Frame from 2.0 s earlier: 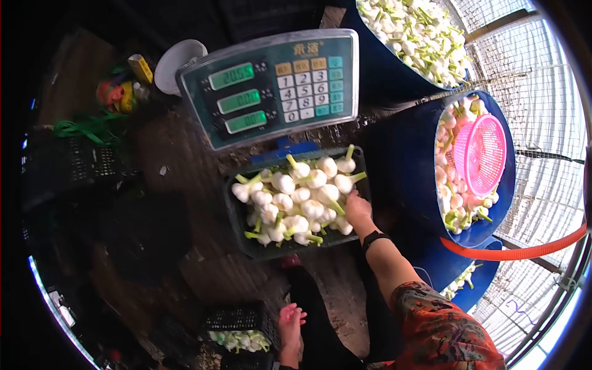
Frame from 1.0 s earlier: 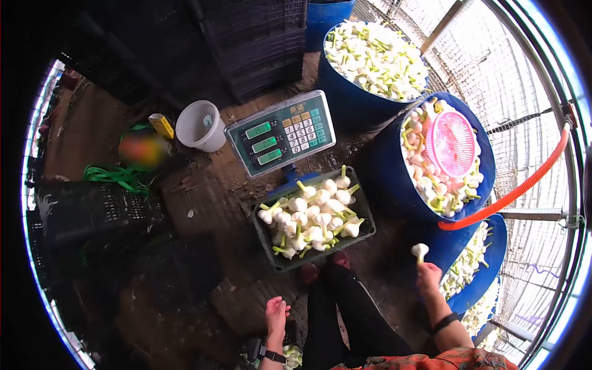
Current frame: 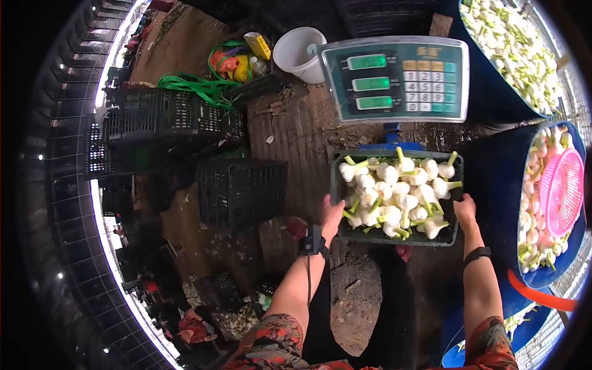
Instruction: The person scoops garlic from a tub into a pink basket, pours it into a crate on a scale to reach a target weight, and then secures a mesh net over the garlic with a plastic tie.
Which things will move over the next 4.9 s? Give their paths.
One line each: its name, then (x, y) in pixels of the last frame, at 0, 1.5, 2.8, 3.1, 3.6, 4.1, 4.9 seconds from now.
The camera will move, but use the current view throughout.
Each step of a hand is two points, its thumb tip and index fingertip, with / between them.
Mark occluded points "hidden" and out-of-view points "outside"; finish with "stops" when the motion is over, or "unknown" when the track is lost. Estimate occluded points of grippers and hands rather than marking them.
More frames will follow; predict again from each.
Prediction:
dark green crate of garlic: (398, 197) (183, 210) (169, 213) stops
left hand: (342, 202)/(327, 197) (182, 258)/(184, 256) (165, 265)/(162, 265) (165, 256)/(161, 254) (161, 236)/(158, 233) (163, 213)/(153, 203) (169, 241)/(161, 244)
right hand: (454, 202)/(460, 196) (166, 158)/(169, 150) (163, 160)/(164, 152) (162, 159)/(162, 153) (162, 159)/(160, 150) (169, 186)/(166, 181) (152, 193)/(152, 190)

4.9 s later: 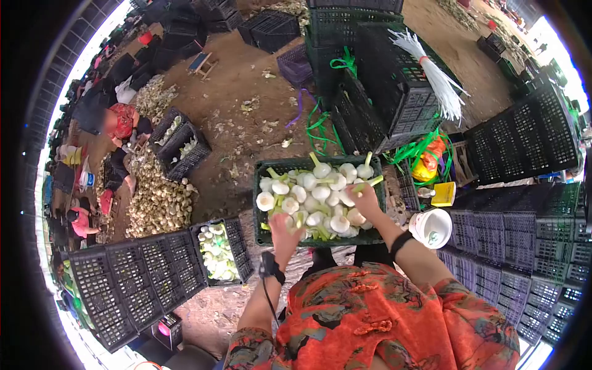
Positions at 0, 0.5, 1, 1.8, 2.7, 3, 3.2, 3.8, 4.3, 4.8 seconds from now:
left hand: (300, 230)/(288, 212) (283, 199)/(269, 185) (291, 182)/(285, 166) (296, 225)/(289, 213) (301, 193)/(297, 188) (296, 190)/(294, 189) (297, 188)/(295, 186) (246, 254)/(237, 246) (315, 218)/(302, 204) (329, 175)/(317, 161)
right hand: (346, 195)/(346, 187) (343, 219)/(352, 210) (363, 213)/(364, 207) (353, 197)/(344, 210) (359, 188)/(365, 180) (362, 180)/(356, 186) (358, 179)/(362, 180) (318, 168)/(319, 165) (311, 211)/(306, 219) (388, 200)/(386, 205)

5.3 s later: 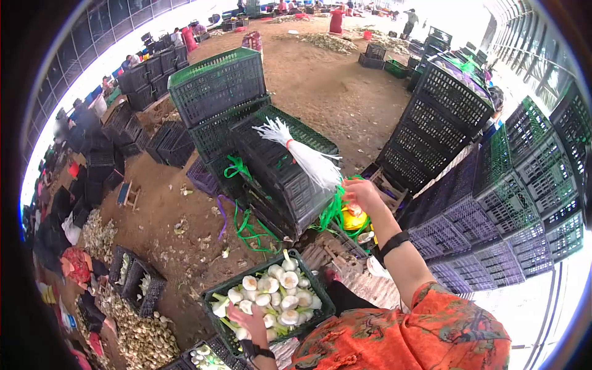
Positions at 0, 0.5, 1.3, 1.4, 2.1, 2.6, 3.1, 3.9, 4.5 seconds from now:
white plastic zip tie: hidden (416, 236) hidden hidden (305, 253) (297, 250) (288, 252) (298, 275) hidden
left hand: (253, 306)/(232, 302) (226, 354)/(227, 355) (241, 354)/(243, 354) stops
right hand: (347, 184)/(348, 183) (440, 226)/(438, 223) (332, 302)/(329, 302) (334, 302)/(332, 302) (286, 281)/(290, 280) (291, 262)/(301, 254) (294, 275)/(293, 268) (303, 285)/(298, 281) (341, 298)/(341, 299)

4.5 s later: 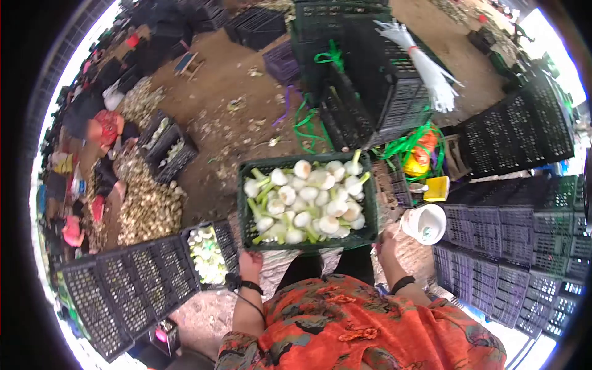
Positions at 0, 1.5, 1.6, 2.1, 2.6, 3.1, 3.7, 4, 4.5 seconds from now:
green mesh net: hidden (300, 239) (301, 235) (299, 212) (305, 209) (303, 203) (312, 197) (323, 187) (328, 184)
white plastic zip tie: hidden (380, 181) (379, 177) (375, 159) (400, 186) (391, 194) (394, 198) (396, 201) hidden
left hand: (248, 246)/(249, 247) (240, 244)/(244, 246) (234, 245)/(237, 248) (225, 194)/(221, 198) (238, 160)/(236, 171) (233, 150)/(236, 157) (320, 131)/(309, 135) (370, 147)/(353, 154) (375, 175)/(370, 175)
right hand: (382, 231)/(382, 232) (359, 187)/(359, 185) (355, 189)/(358, 186) (356, 172)/(359, 171) (382, 185)/(375, 189) (380, 188)/(377, 191) (377, 185)/(369, 191) (378, 183)/(372, 191) (377, 181)/(376, 185)

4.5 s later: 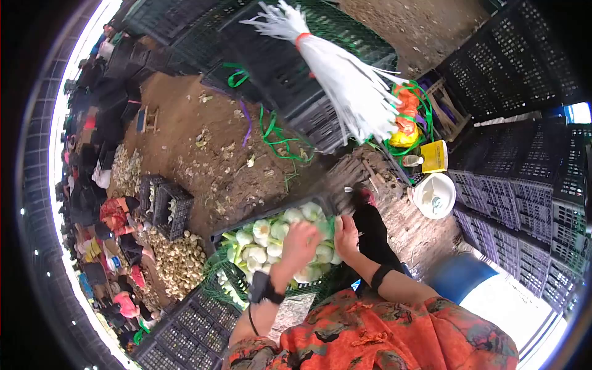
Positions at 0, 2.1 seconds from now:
green mesh net: (276, 257) (250, 287)
left hand: (321, 233)/(317, 232) (285, 274)/(278, 264)
right hand: (337, 220)/(338, 221) (303, 284)/(298, 278)

